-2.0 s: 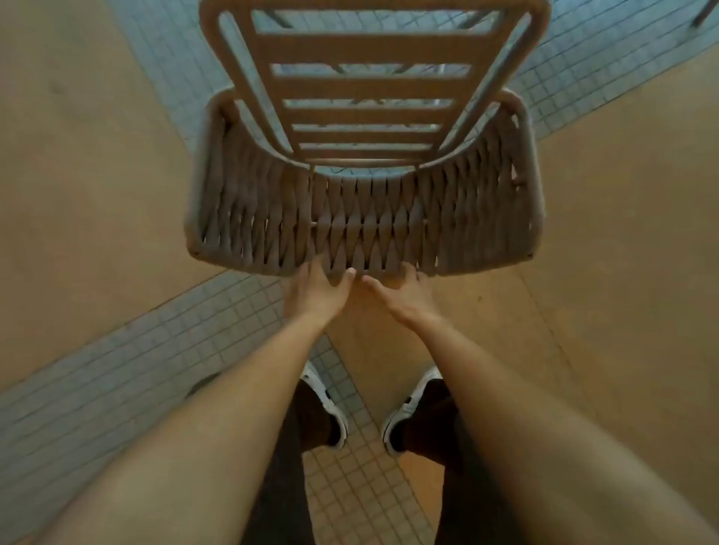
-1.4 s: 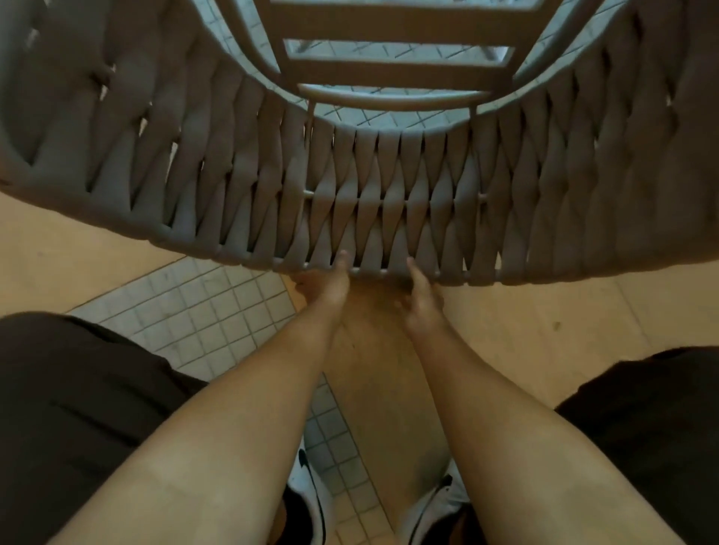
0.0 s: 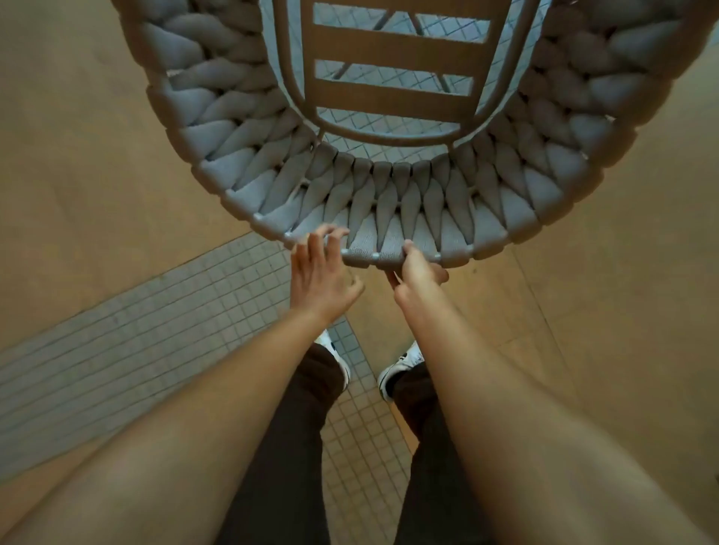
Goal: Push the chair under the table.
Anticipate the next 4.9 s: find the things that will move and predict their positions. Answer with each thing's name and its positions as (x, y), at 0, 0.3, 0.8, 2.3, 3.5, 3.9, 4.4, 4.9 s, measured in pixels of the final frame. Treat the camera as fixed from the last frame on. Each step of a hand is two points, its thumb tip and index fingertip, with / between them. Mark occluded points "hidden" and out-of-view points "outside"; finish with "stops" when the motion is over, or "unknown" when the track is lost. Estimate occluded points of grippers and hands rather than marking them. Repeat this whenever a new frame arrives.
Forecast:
woven chair with bare slatted seat: (391, 112) (394, 82) outside outside outside outside outside outside
left hand: (358, 277)/(341, 229) (326, 210)/(355, 173) (341, 140)/(355, 110) outside outside outside outside outside
right hand: (401, 243)/(422, 261) (406, 206)/(427, 229) (384, 163)/(412, 117) outside outside outside outside outside

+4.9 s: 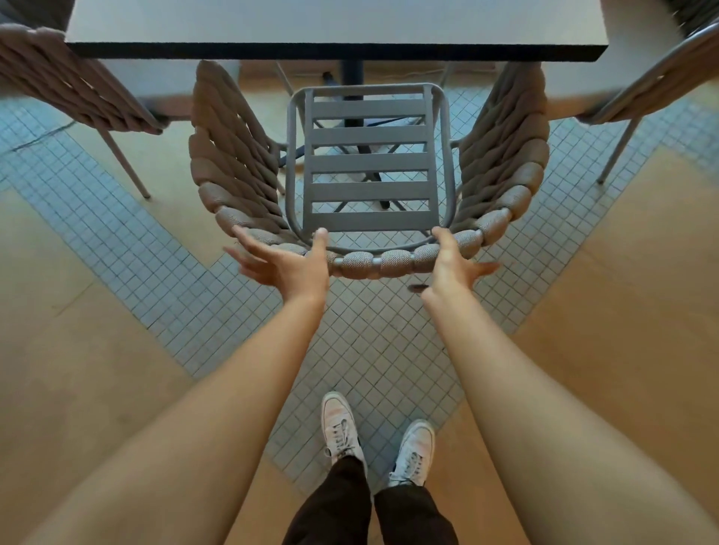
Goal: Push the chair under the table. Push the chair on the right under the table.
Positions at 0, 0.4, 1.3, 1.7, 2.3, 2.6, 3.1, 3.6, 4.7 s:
woven chair with bare slatted seat: (371, 171) (369, 172) (500, 113) stops
left hand: (322, 232)/(239, 229) (306, 247)/(244, 243) (323, 266)/(318, 281) (485, 346)/(453, 318) outside/(688, 262) outside outside outside outside
right hand: (433, 228)/(485, 261) (420, 243)/(443, 239) (418, 273)/(460, 261) (531, 326)/(576, 287) outside outside outside outside outside

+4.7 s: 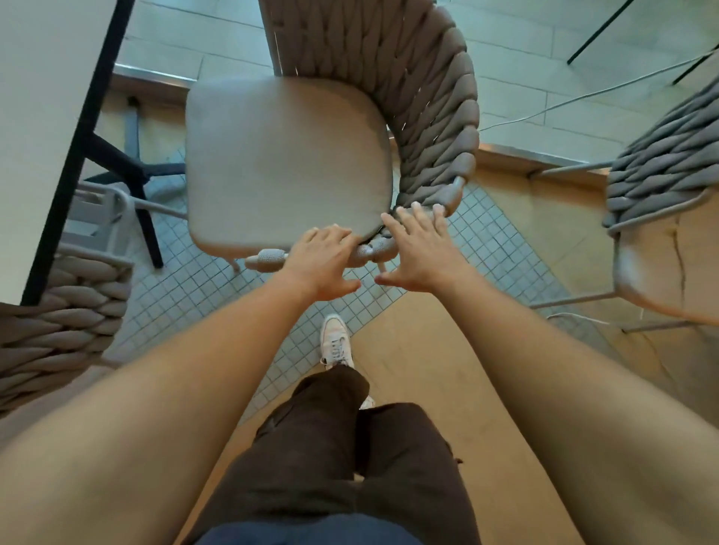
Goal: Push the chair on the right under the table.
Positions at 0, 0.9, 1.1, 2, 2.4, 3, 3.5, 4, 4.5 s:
woven chair with gray cushion: (331, 152) (335, 157) (331, 153) (284, 128) (289, 124) (285, 130) (261, 137) (258, 141) (261, 147)
left hand: (362, 279)/(358, 235) (373, 260)/(353, 254) (369, 259)/(350, 252) (300, 237)/(286, 229) (366, 223)/(340, 206) (392, 190)/(368, 184) (361, 191)/(338, 174) (364, 197)/(344, 181) (408, 156)/(355, 144)
right hand: (374, 273)/(388, 207) (385, 263)/(387, 244) (379, 265)/(385, 245) (313, 247)/(321, 230) (384, 216)/(357, 201) (423, 148)/(395, 147) (389, 153)/(370, 149) (402, 119)/(375, 122) (402, 137)/(384, 126)

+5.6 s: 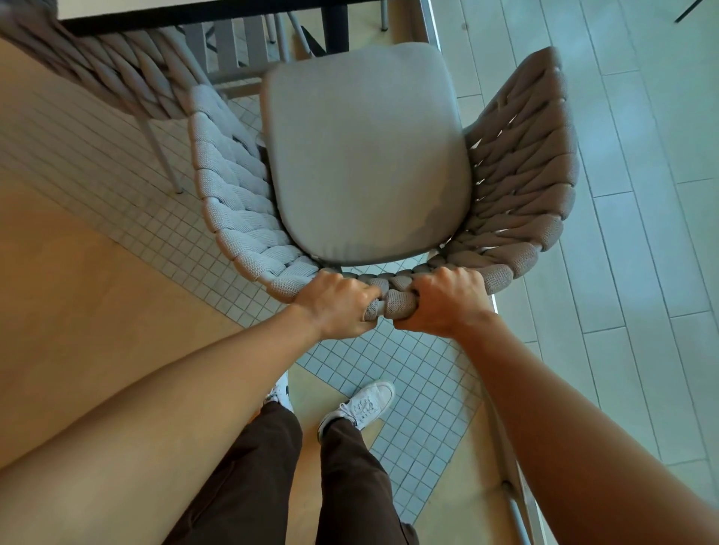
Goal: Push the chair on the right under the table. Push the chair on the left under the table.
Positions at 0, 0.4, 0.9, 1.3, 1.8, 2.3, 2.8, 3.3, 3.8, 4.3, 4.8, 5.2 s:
woven chair with gray cushion: (374, 174) (373, 172) (372, 175) (383, 177) (417, 166) (417, 166) (417, 166) (417, 166) (417, 166) hidden hidden hidden
left hand: (377, 315)/(376, 292) (376, 316)/(375, 294) (373, 319)/(374, 286) (313, 321)/(315, 273) (127, 285)/(128, 226) outside outside outside outside outside outside outside
right hand: (393, 318)/(417, 298) (399, 316)/(417, 297) (388, 324)/(410, 297) (349, 326)/(368, 274) (128, 306)/(177, 246) outside outside outside outside outside outside outside

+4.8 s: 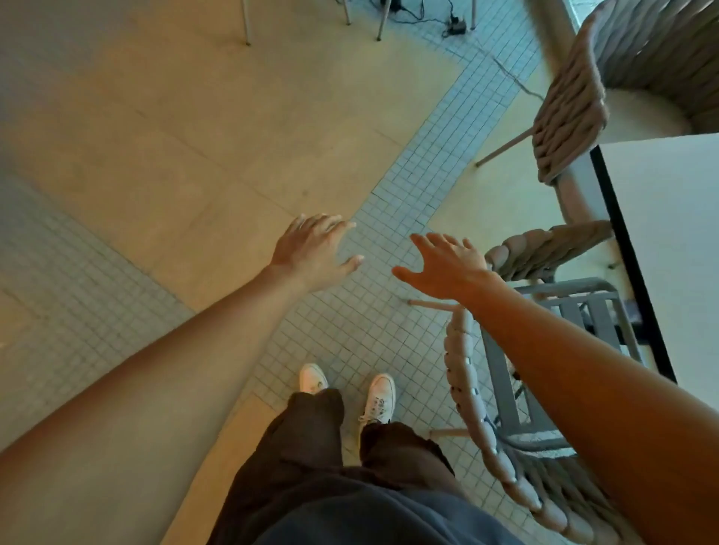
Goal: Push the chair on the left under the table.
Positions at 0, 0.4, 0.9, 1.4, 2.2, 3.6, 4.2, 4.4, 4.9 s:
woven chair with gray cushion: (624, 101) (624, 101) (624, 101) (624, 101) (624, 101) (651, 86) (663, 96) (672, 106) (687, 100)
left hand: (361, 256)/(350, 220) (366, 176)/(369, 148) (407, 98)/(418, 77) (498, 30)/(505, 16) outside (598, 9)/(609, 23) (596, 25)/(605, 34) (608, 32)/(618, 42) (650, 3)/(663, 30)
right hand: (393, 268)/(413, 230) (398, 187)/(429, 166) (436, 119)/(474, 112) (522, 62)/(555, 63) outside/(610, 12) (588, 22)/(594, 41) (594, 28)/(597, 50) (606, 38)/(609, 59) (638, 15)/(647, 36)

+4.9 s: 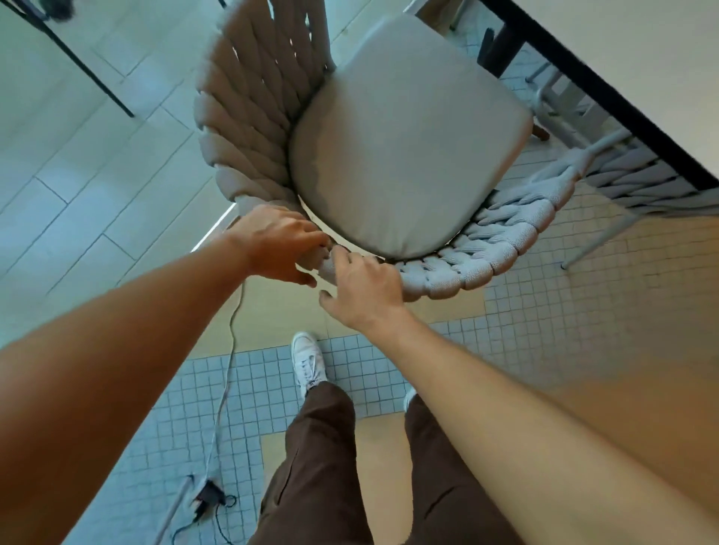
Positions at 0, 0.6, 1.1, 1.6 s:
woven chair with gray cushion: (382, 146) (398, 150) (400, 144) (403, 139)
left hand: (324, 285)/(337, 238) (317, 247)/(315, 233) (329, 257)/(343, 224) (360, 254)/(356, 231)
right hand: (320, 288)/(339, 253) (317, 256)/(334, 238) (361, 269)/(390, 248) (378, 270)/(406, 258)

